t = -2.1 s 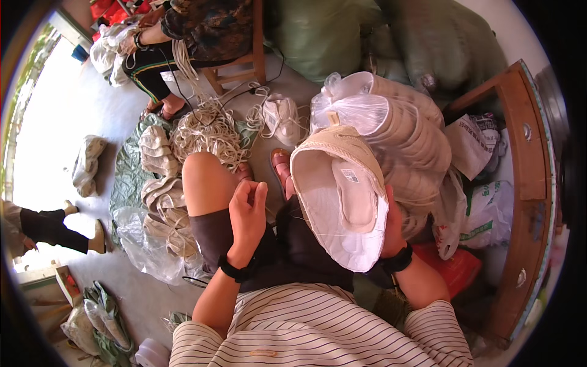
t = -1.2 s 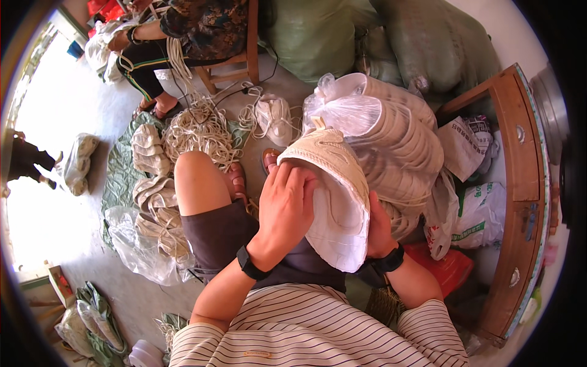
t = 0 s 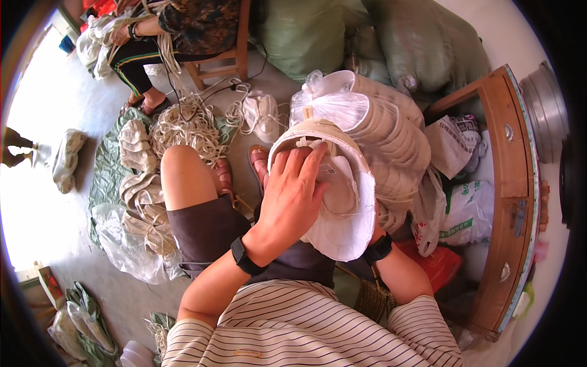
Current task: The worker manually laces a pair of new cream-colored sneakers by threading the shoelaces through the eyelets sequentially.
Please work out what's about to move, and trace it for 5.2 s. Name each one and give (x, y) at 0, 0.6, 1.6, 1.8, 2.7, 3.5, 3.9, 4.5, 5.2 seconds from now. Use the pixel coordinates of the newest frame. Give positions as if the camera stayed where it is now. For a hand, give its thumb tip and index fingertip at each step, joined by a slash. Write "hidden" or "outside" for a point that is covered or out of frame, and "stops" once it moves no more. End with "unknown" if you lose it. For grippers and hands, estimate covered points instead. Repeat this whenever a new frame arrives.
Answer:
cream sneaker upper: (330, 188) (332, 186) (330, 177) (330, 177) (322, 179) (318, 183) (318, 185) (316, 192) (321, 193)
left hand: (324, 182)/(327, 143) (339, 184)/(332, 168) (343, 228)/(347, 215) (336, 225)/(340, 211) (328, 200)/(327, 197) (333, 200)/(343, 186) (327, 206)/(338, 195) (241, 178)/(235, 162) (303, 197)/(308, 175)
right hand: (374, 168)/(332, 162) (372, 167)/(332, 161) (374, 162)/(317, 170) (376, 162)/(319, 169) (369, 167)/(318, 169) (374, 168)/(331, 165) (375, 167)/(320, 168) (368, 175)/(326, 169) (367, 177)/(327, 169)

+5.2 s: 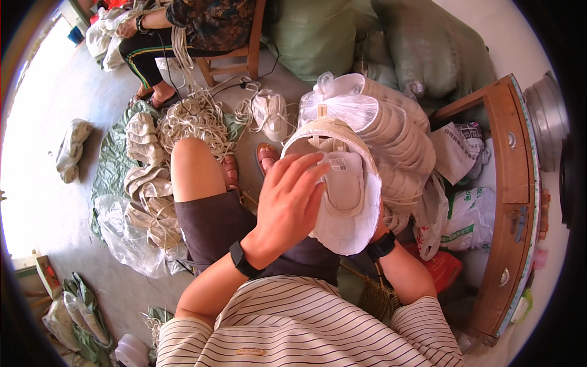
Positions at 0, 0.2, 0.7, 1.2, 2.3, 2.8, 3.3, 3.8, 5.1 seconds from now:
cream sneaker upper: (336, 183) (339, 186) (340, 189) (334, 190) (335, 189) (334, 189) (335, 188) (335, 189) (334, 198)
left hand: (321, 184)/(328, 162) (341, 192)/(345, 162) (349, 213)/(354, 184) (364, 230)/(359, 198) (364, 238)/(350, 197) (366, 238)/(352, 195) (364, 240)/(353, 201) (366, 241)/(352, 200) (355, 267)/(356, 240)
right hand: (379, 170)/(342, 161) (371, 178)/(345, 164) (359, 189)/(336, 178) (348, 207)/(333, 183) (367, 186)/(334, 172) (372, 180)/(335, 172) (368, 182)/(334, 173) (367, 184)/(334, 174) (370, 192)/(339, 180)

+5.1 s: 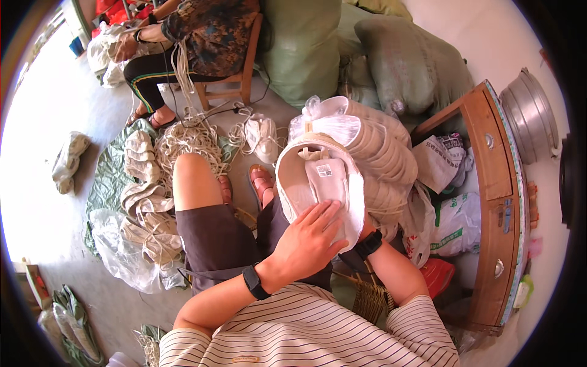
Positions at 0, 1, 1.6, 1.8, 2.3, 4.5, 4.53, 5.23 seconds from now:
cream sneaker upper: (321, 185) (316, 172) (282, 131) (280, 122) (317, 137) (202, 185) (202, 185) (197, 179)
left hand: (344, 239)/(342, 215) (302, 269)/(300, 241) (251, 240)/(253, 235) (250, 238)/(251, 234) (252, 239)/(262, 238) (162, 158)/(161, 138) (162, 157)/(161, 138) (157, 169)/(149, 146)
right hand: (351, 181)/(324, 174) (321, 203)/(307, 176) (251, 197)/(327, 103) (246, 199)/(325, 101) (295, 186)/(357, 116) (172, 156)/(171, 141) (173, 156)/(171, 141) (174, 159)/(185, 125)

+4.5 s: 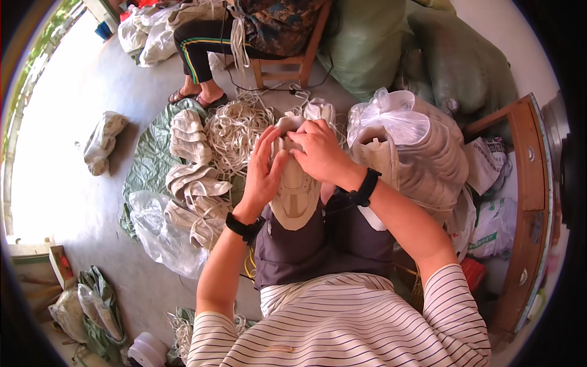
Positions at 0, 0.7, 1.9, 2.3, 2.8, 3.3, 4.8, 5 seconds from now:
cream flat shoelace: hidden hidden (185, 206) (182, 203) (209, 199) (246, 245) (330, 241) (333, 236)
left hand: (287, 151)/(282, 128) (277, 164)/(259, 135) (196, 212)/(183, 207) (192, 204)/(188, 206) (201, 203)/(208, 202) (231, 242)/(243, 226) (266, 247)/(260, 229) (229, 252)/(225, 237)
right hand: (297, 150)/(292, 133) (308, 156)/(317, 118) (276, 203)/(280, 174) (270, 197)/(274, 173) (263, 224)/(256, 210) (264, 253)/(264, 236) (380, 232)/(382, 233) (385, 223)/(385, 226)

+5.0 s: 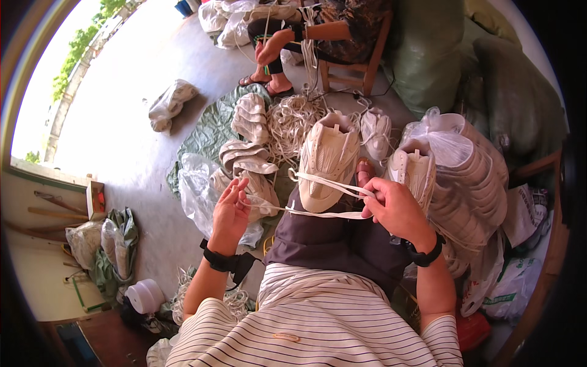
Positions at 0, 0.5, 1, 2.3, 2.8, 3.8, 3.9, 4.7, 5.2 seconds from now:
cream flat shoelace: (321, 195) (308, 185) (278, 205) (304, 209) (316, 199) (405, 226) (407, 227) (450, 273) (447, 260)
left hand: (237, 186)/(239, 176) (220, 189)/(224, 183) (282, 207)/(284, 197) (298, 203)/(302, 169) (153, 151)/(156, 141) (144, 179)/(148, 172) (147, 177)/(152, 171) (178, 150)/(182, 146) (296, 146)/(300, 139)
right hand: (369, 194)/(370, 199) (401, 155)/(394, 167) (367, 184)/(357, 193) (315, 220)/(310, 229) (427, 238)/(441, 240) (518, 234)/(523, 218) (521, 234)/(524, 220) (527, 257)/(527, 254) (513, 209)/(502, 198)

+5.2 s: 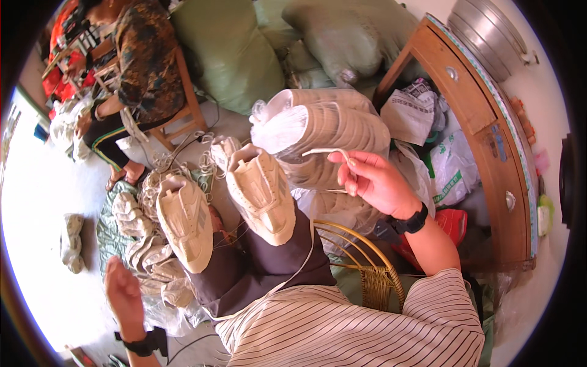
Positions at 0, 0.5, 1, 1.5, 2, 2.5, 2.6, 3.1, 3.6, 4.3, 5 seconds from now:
cream flat shoelace: (292, 277) (229, 247) (212, 244) (205, 244) (199, 291) (151, 278) (151, 281) (150, 270) (156, 284) (155, 280) (161, 282)
left hand: (117, 263)/(118, 255) (221, 242)/(239, 235) (210, 242)/(222, 234) (198, 241)/(202, 237) (169, 253)/(180, 242) (120, 258)/(123, 246) (120, 254)/(121, 242) (131, 228)/(134, 224) (156, 224)/(148, 222) (158, 220)/(149, 217) (157, 227)/(155, 218)
right hand: (357, 158)/(335, 157) (244, 258)/(237, 262) (223, 248)/(221, 253) (211, 244)/(205, 228) (192, 234)/(194, 246) (170, 277)/(179, 292) (171, 281)/(180, 297) (169, 232)/(175, 234) (164, 223)/(174, 226) (162, 218)/(170, 221) (165, 225)/(169, 223)

